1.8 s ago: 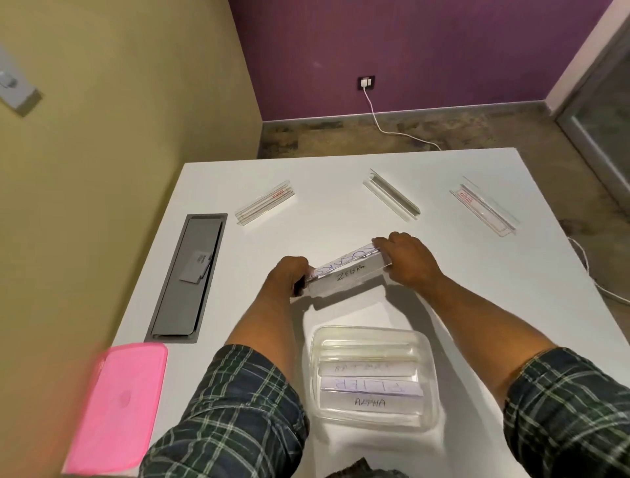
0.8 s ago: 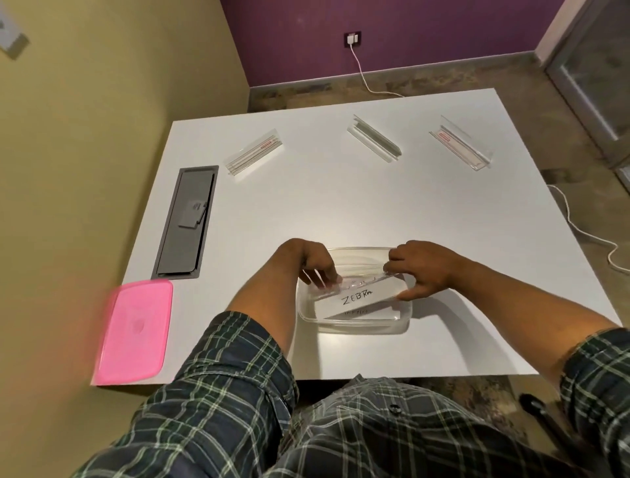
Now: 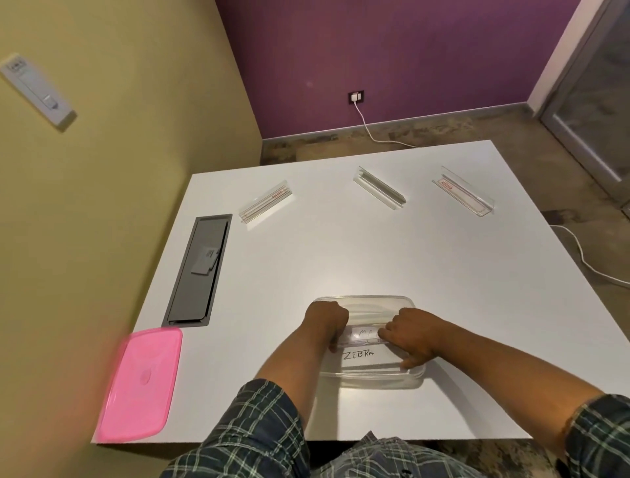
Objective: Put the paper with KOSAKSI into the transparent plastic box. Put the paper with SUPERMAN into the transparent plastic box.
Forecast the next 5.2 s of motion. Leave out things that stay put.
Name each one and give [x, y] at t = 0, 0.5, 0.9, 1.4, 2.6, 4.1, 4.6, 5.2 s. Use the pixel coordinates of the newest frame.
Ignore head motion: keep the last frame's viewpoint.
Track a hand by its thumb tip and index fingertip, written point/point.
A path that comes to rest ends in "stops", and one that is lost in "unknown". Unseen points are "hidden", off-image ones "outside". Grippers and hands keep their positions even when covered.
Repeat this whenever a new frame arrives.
SUPERMAN paper name plate: [266, 203] [266, 203] [266, 203] [266, 203] [265, 199] [356, 288] [369, 320] [365, 330]
left hand: [330, 352]/[328, 333] [331, 351]/[325, 326] [350, 272]/[323, 294] [279, 239]/[276, 242] [242, 218]/[246, 216] [304, 291]/[308, 303] [331, 328]/[315, 321] [313, 320]/[317, 315]
right hand: [403, 365]/[391, 335] [402, 359]/[397, 340] [369, 321]/[370, 310] [344, 229]/[346, 233] [275, 199]/[293, 177] [391, 293]/[388, 271] [404, 332]/[405, 309] [405, 326]/[402, 318]

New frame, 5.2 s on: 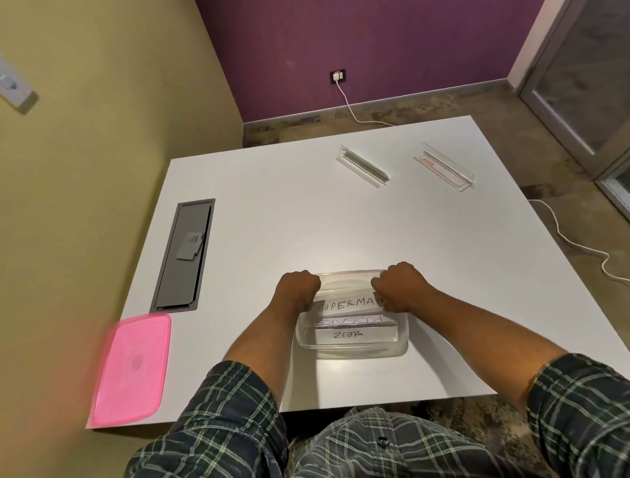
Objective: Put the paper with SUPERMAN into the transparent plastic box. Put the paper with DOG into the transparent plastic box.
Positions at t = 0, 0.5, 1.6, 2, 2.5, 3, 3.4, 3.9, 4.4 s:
DOG paper name plate: [363, 167] [363, 167] [363, 167] [363, 167] [363, 167] [362, 168] [360, 175] [345, 202] [348, 240]
left hand: [300, 297]/[305, 292] [300, 297]/[303, 292] [330, 247]/[319, 243] [339, 201]/[345, 203] [373, 188]/[369, 175] [376, 193]/[367, 174] [374, 186]/[361, 172] [349, 198]/[347, 204] [328, 232]/[333, 235]
right hand: [389, 298]/[387, 290] [389, 301]/[390, 295] [372, 255]/[386, 250] [402, 194]/[397, 197] [389, 189]/[392, 176] [386, 176]/[388, 174] [383, 179]/[381, 179] [366, 220]/[366, 215] [368, 239]/[366, 208]

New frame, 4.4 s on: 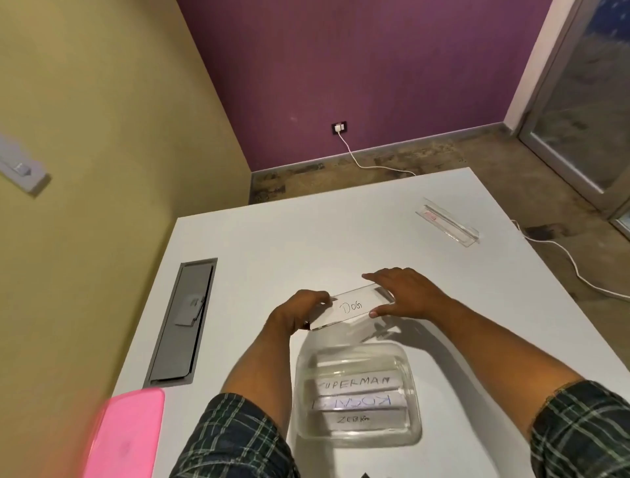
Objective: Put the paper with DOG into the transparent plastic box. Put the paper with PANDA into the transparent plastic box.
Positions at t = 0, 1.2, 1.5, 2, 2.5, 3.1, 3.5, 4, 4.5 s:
DOG paper name plate: [350, 306] [359, 407] [359, 416] stops
left hand: [328, 304]/[333, 306] [332, 408]/[339, 397] [335, 426]/[323, 404] [315, 415]/[310, 397] [366, 358]/[345, 369] [421, 286]/[409, 274] [457, 253]/[444, 237] [474, 235]/[455, 229] [452, 226]/[451, 232]
right hand: [370, 313]/[366, 276] [384, 429]/[380, 395] [387, 422]/[382, 399] [396, 419]/[401, 400] [385, 351]/[393, 349] [473, 289]/[481, 282] [506, 242]/[496, 236] [474, 235]/[478, 229] [468, 241]/[468, 238]

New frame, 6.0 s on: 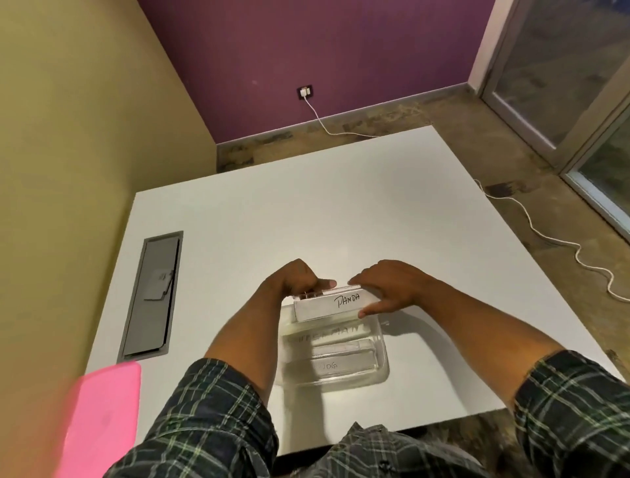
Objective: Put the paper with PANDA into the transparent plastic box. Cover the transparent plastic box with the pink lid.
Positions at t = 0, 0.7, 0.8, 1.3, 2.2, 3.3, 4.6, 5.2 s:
PANDA paper name plate: [335, 304] [315, 340] [318, 342] [320, 330] [325, 330] hidden hidden hidden
pink plastic lid: [98, 426] [98, 426] [98, 426] [98, 426] [98, 426] [98, 426] [63, 421] [94, 337]
left hand: [336, 285]/[310, 290] [308, 345]/[285, 332] [309, 346]/[283, 331] [289, 331]/[289, 321] [284, 326]/[284, 320] [130, 419]/[87, 418] [76, 471]/[72, 457] [15, 350]/[25, 354]
right hand: [361, 314]/[350, 284] [336, 341]/[335, 315] [336, 342]/[336, 317] [339, 337]/[337, 310] [341, 324]/[334, 311] [170, 352]/[128, 335] [142, 374]/[120, 378] [130, 312]/[138, 298]

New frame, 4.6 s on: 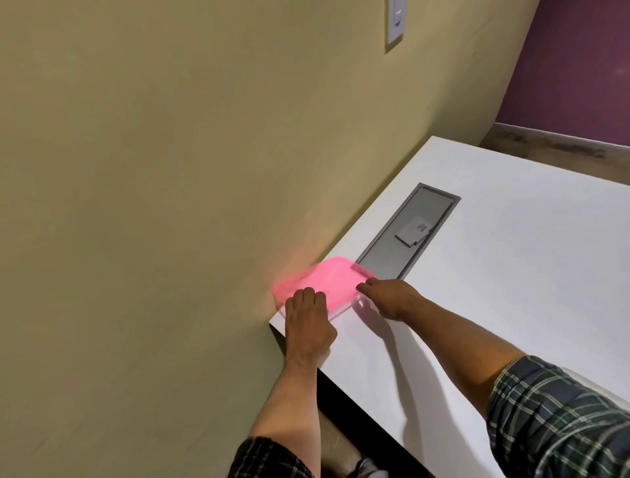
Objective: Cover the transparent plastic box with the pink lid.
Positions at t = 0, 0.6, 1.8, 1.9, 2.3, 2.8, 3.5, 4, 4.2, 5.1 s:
pink plastic lid: [323, 286] [410, 256] outside outside outside outside outside outside outside outside
left hand: [316, 330]/[318, 317] [375, 227]/[368, 232] [594, 386]/[552, 370] [598, 393]/[561, 377] [580, 378]/[562, 374] [576, 375]/[557, 369] [548, 365]/[552, 362] [584, 403]/[558, 373] [563, 451]/[565, 410] [534, 450]/[543, 418]
right hand: [381, 299]/[363, 287] [444, 256]/[450, 246] outside outside outside outside outside outside outside outside

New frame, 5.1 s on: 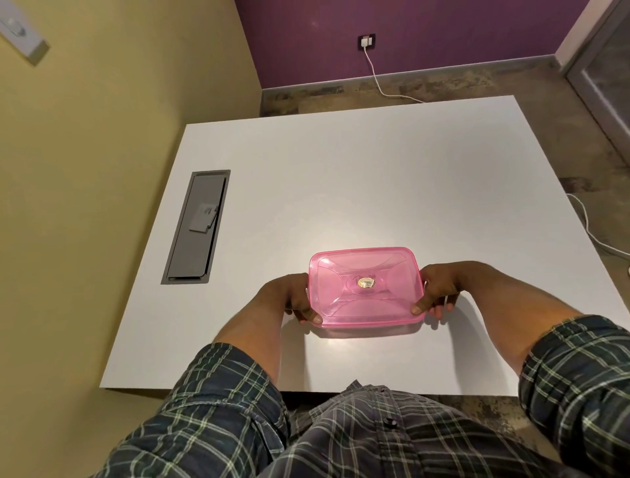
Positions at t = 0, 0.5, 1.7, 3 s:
left hand: [316, 326]/[319, 301] [312, 324]/[313, 290] [322, 244]/[313, 260] [321, 253]/[310, 258]
right hand: [416, 318]/[418, 305] [397, 286]/[421, 295] [397, 252]/[415, 261] [396, 247]/[408, 263]

